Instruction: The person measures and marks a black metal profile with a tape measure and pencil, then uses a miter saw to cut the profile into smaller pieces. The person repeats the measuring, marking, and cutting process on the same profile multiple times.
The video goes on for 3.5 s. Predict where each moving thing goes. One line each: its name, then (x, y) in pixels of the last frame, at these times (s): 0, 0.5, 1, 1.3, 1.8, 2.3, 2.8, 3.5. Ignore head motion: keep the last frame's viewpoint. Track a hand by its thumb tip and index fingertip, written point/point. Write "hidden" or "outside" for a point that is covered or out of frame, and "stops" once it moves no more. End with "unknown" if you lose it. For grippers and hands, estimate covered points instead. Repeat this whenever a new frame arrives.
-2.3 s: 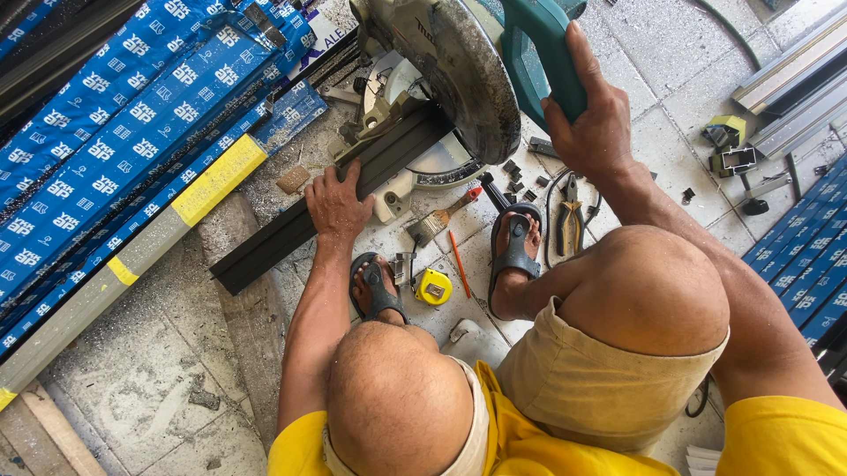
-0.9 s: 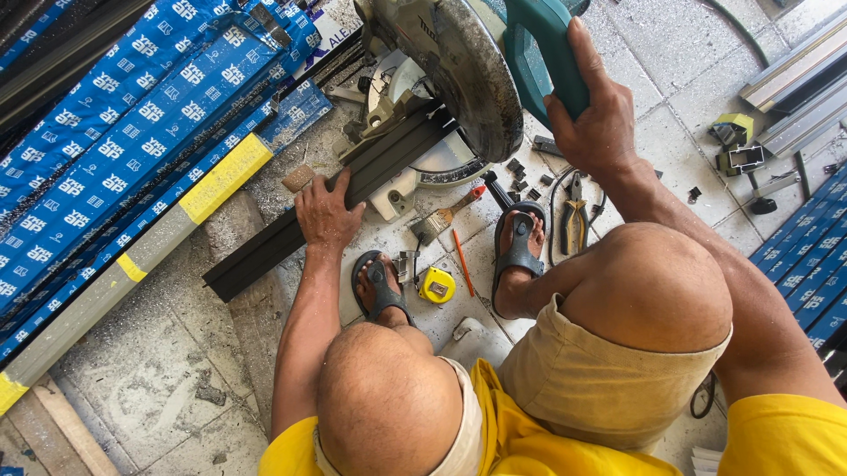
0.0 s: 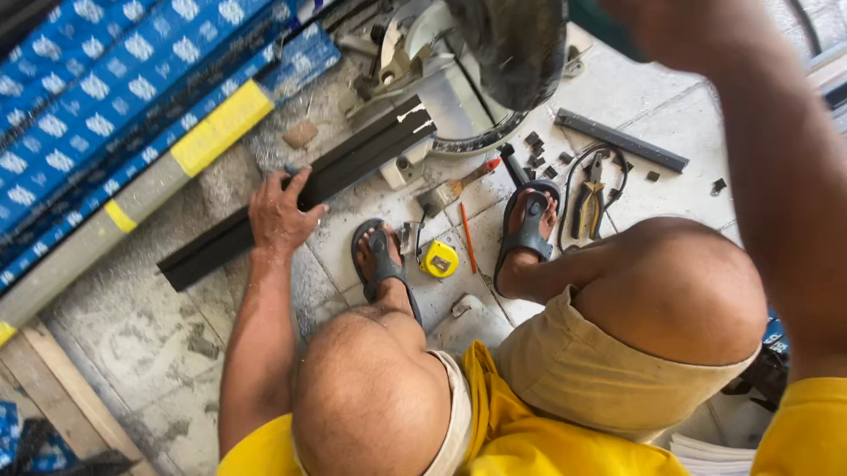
long black metal profile: (298, 193) (276, 207) (276, 201) (278, 194) (272, 192) (278, 188) (280, 187) (291, 183)
short metal profile offcut: (410, 239) (410, 239) (410, 239) (412, 243) (416, 143) (394, 136) stops
left hand: (325, 209)/(308, 169) (350, 211)/(324, 162) (369, 182)/(350, 134) (370, 176)/(352, 126) (384, 172)/(364, 114) (401, 149)/(372, 97) (396, 150)/(370, 97) (404, 152)/(378, 108)

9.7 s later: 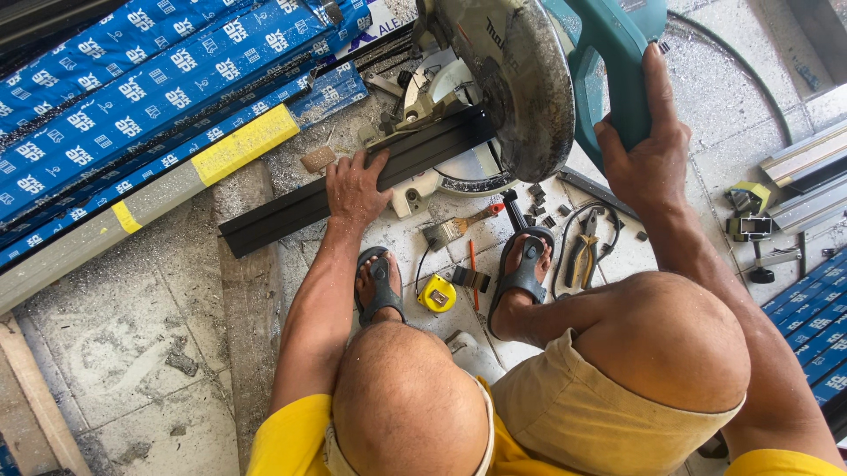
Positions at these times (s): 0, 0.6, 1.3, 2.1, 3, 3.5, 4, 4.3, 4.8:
long black metal profile: (357, 182) (358, 182) (356, 182) (357, 182) (357, 182) (317, 216) (296, 227) (298, 223) (303, 214)
short metal profile offcut: (471, 279) (471, 279) (471, 279) (471, 279) (471, 279) (471, 279) (471, 279) (471, 279) (460, 259)
left hand: (391, 192)/(386, 151) (391, 191)/(386, 151) (391, 191)/(385, 152) (391, 192)/(386, 151) (391, 193)/(385, 152) (334, 234)/(328, 193) (356, 238)/(337, 189) (401, 210)/(393, 162) (402, 205)/(388, 157)

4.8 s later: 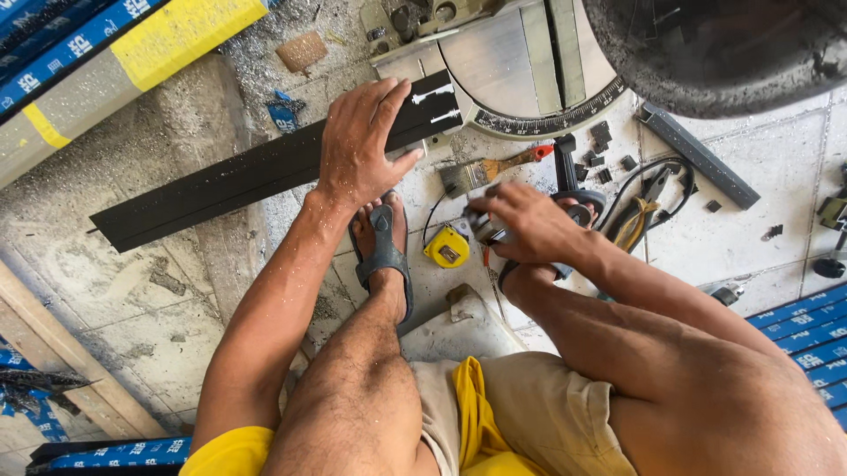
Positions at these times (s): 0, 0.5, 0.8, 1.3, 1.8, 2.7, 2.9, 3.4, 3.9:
long black metal profile: (281, 163) (277, 163) (277, 157) (285, 157) (311, 147) (321, 135) (321, 134) (321, 135) (294, 146)
short metal profile offcut: (486, 222) (459, 98) (441, 101) stops
left hand: (421, 150)/(407, 84) (443, 145)/(421, 60) (451, 139)/(425, 50) (449, 129)/(419, 46) (451, 126)/(431, 54) (460, 122)/(434, 62) (460, 123)/(433, 62) (460, 124)/(433, 63) (453, 120)/(430, 63)
right hand: (495, 248)/(471, 202) (479, 135)/(460, 54) (466, 136)/(440, 57) (462, 136)/(450, 43) (480, 176)/(494, 96) (481, 170)/(498, 88) (481, 168)/(499, 87) (484, 169)/(502, 87) (512, 172)/(534, 97)

